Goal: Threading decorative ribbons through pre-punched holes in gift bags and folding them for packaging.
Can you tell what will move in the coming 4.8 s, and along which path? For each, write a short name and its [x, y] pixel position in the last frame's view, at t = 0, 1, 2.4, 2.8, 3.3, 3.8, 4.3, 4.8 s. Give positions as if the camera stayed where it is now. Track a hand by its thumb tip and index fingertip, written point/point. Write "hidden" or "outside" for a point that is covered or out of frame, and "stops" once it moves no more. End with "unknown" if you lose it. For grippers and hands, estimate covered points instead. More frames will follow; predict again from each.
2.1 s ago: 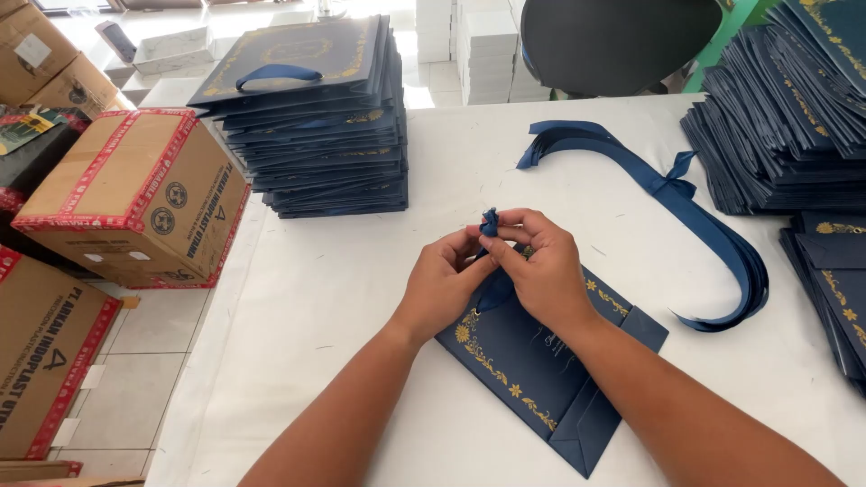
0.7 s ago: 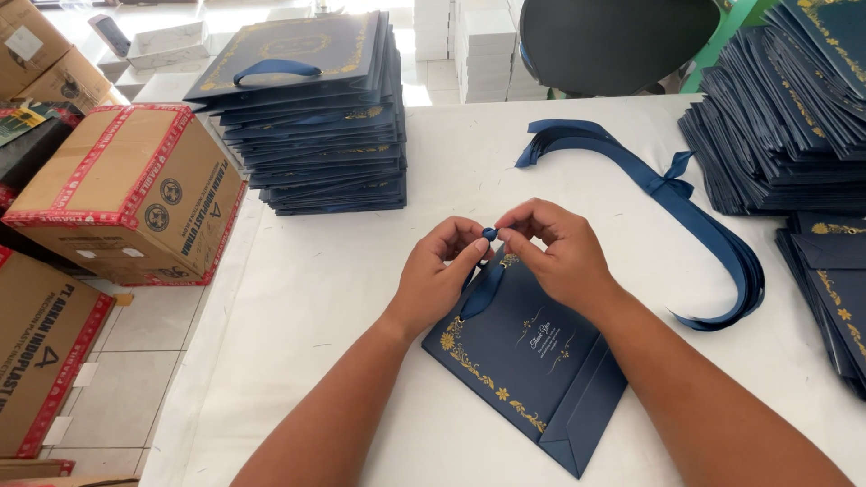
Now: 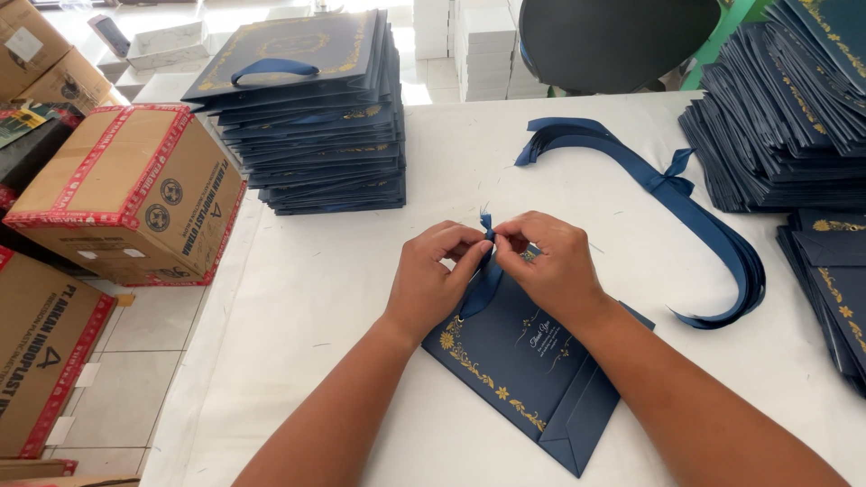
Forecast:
right hand: [495, 232]/[495, 240] [497, 234]/[499, 243] [492, 237]/[493, 244] [495, 237]/[495, 244] [500, 228]/[499, 229] [485, 243]/[506, 208] [494, 234]/[491, 230] [498, 228]/[499, 231]

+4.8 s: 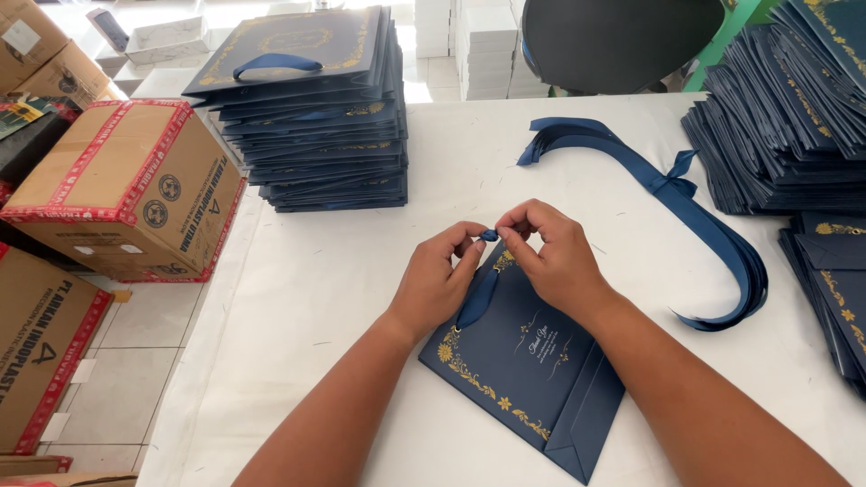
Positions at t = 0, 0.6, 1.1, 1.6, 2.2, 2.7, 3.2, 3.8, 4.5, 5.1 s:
navy gift bag with gold floral border: [529, 363] [528, 361] [528, 361] [528, 360] [530, 359] [532, 359] [537, 353] [589, 332] [617, 426] [655, 425]
knotted blue ribbon handle: [480, 287] [479, 289] [478, 288] [477, 289] [479, 291] [479, 290] [484, 283] [768, 331] [594, 402] hidden
left hand: [478, 242]/[490, 240] [489, 254]/[485, 252] [482, 249]/[485, 244] [480, 245]/[487, 247] [483, 252]/[487, 257] [489, 255]/[493, 260] [501, 246]/[503, 245] [575, 455]/[554, 436] outside/[512, 474] outside/[558, 477]
right hand: [501, 228]/[501, 231] [486, 254]/[490, 244] [495, 248]/[498, 230] [502, 227]/[499, 237] [494, 249]/[494, 247] [499, 242]/[503, 238] [519, 239]/[517, 235] outside outside/[697, 448] outside

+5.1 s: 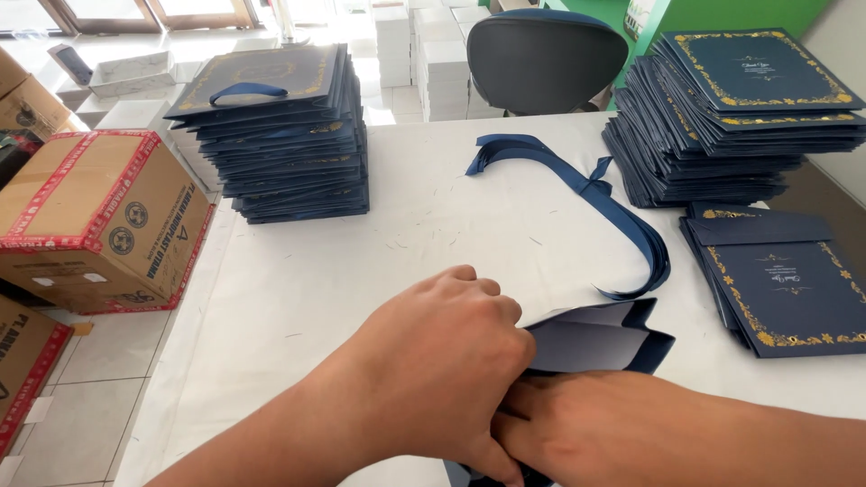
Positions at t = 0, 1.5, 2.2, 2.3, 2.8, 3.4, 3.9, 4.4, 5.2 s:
navy gift bag with gold floral border: [575, 365] [496, 357] stops
blue satin ribbon strip: hidden hidden [513, 259] [528, 255] [545, 251] [557, 244] stops
left hand: outside/[483, 385] [403, 244]/[414, 229] [469, 278]/[453, 301] [460, 269]/[455, 288] [451, 276]/[457, 286] [456, 269]/[441, 219] [452, 272]/[453, 266] [457, 273]/[460, 266] [454, 279]/[459, 273]
right hand: [538, 462]/[511, 445] [630, 215]/[634, 221] [549, 252]/[561, 273] [606, 239]/[620, 259] [452, 275]/[444, 252] [468, 265]/[470, 262] [465, 274]/[467, 268] [465, 274]/[468, 278] [467, 278]/[464, 282]

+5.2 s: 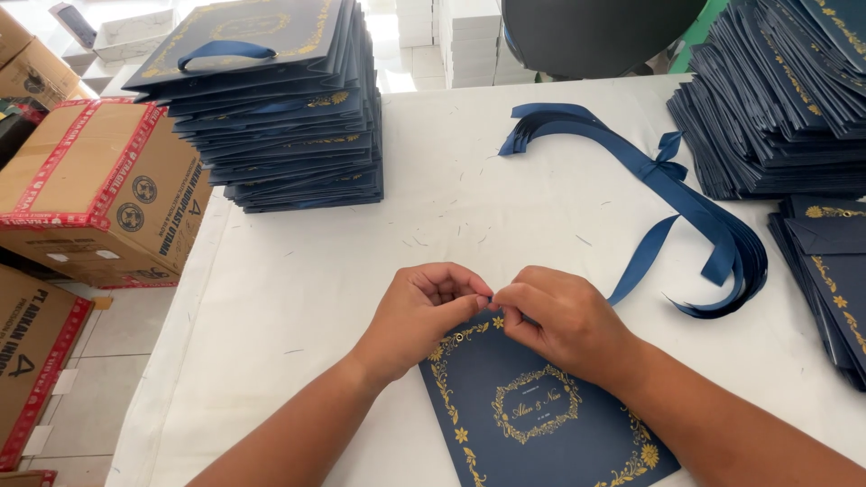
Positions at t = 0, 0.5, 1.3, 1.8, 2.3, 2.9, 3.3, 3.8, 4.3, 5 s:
left hand: [487, 303]/[492, 295] [493, 302]/[493, 289] [490, 298]/[491, 290] [483, 303]/[491, 297] [475, 293]/[486, 288] [487, 287]/[486, 274] [482, 292]/[487, 287] [484, 284]/[489, 282] [483, 289]/[485, 286] [491, 293]/[492, 282]
right hand: [503, 301]/[498, 306] [504, 295]/[499, 295] [505, 296]/[501, 293] [509, 283]/[494, 281] [495, 295]/[495, 290] [501, 291]/[497, 290] [497, 288]/[488, 291] [500, 286]/[493, 288] [494, 286]/[486, 286] [498, 290]/[496, 298]

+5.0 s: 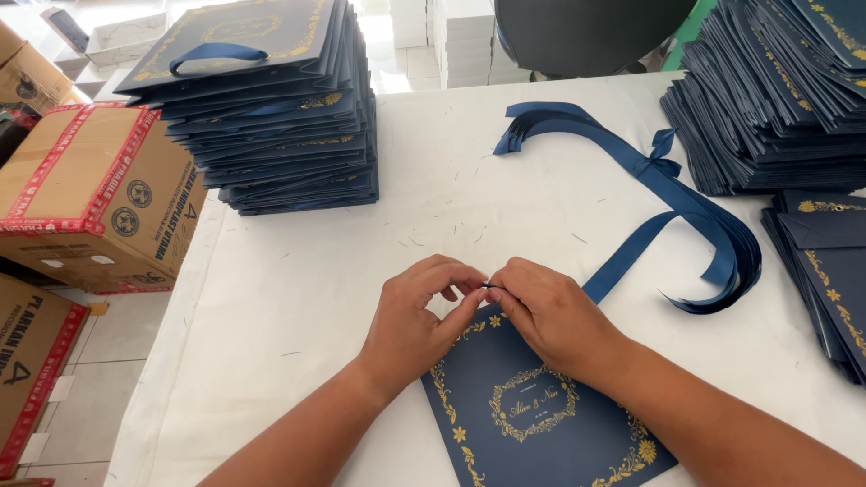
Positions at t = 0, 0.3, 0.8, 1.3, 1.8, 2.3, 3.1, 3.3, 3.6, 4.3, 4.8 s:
navy gift bag with gold floral border: [534, 403] [534, 403] [534, 403] [505, 407] [508, 412] [511, 414] [508, 407] [514, 404] [520, 409] [519, 403] [533, 411]
blue satin ribbon strip: [614, 269] [614, 268] [620, 256] [614, 275] [610, 276] [611, 278] [609, 276] [611, 269] [594, 254] [537, 302] [507, 264]
left hand: [484, 292]/[486, 281] [477, 287]/[480, 284] [496, 295]/[488, 269] [466, 328]/[466, 320] [481, 328]/[481, 317] [480, 319]/[475, 319] [472, 309]/[471, 309] [476, 306]/[474, 296] [458, 296]/[460, 265] [490, 318]/[481, 285] [481, 273]/[481, 285]
right hand: [492, 288]/[490, 297] [487, 298]/[483, 276] [505, 273]/[501, 273] [507, 307]/[517, 313] [495, 313]/[510, 323] [493, 324]/[514, 334] [488, 317]/[494, 317] [496, 316]/[476, 274] [494, 311]/[485, 293] [538, 305]/[529, 285] [501, 308]/[508, 316]

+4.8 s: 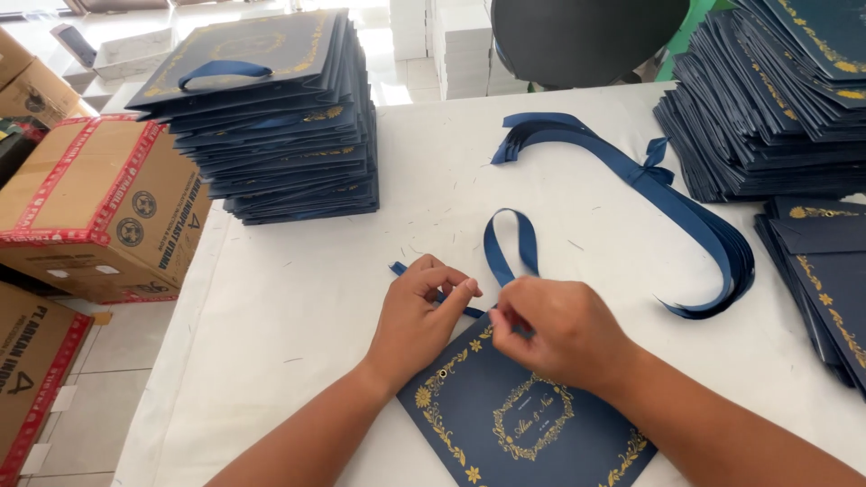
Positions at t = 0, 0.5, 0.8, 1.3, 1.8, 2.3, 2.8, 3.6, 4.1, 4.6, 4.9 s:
navy gift bag with gold floral border: [530, 413] [530, 413] [526, 414] [563, 417] stops
blue satin ribbon strip: [503, 268] [476, 274] [418, 286] [436, 276] [456, 311] [483, 291] [480, 295] [518, 297] [510, 297] [522, 293] [515, 296]
left hand: [478, 277]/[478, 289] [471, 271]/[471, 307] [379, 238]/[419, 231] [354, 227]/[416, 233] [476, 308]/[517, 274] [445, 262]/[462, 285] [468, 275]/[481, 292] [494, 310]/[492, 275] [484, 300]/[484, 293] stops
right hand: [497, 311]/[504, 318] [473, 323]/[469, 307] [465, 353]/[462, 293] [493, 366]/[506, 261] [491, 334]/[507, 338] [508, 293]/[505, 280] [492, 300]/[493, 268] [503, 289]/[501, 290] [489, 301]/[494, 289] [497, 293]/[493, 296] [492, 299]/[489, 292]

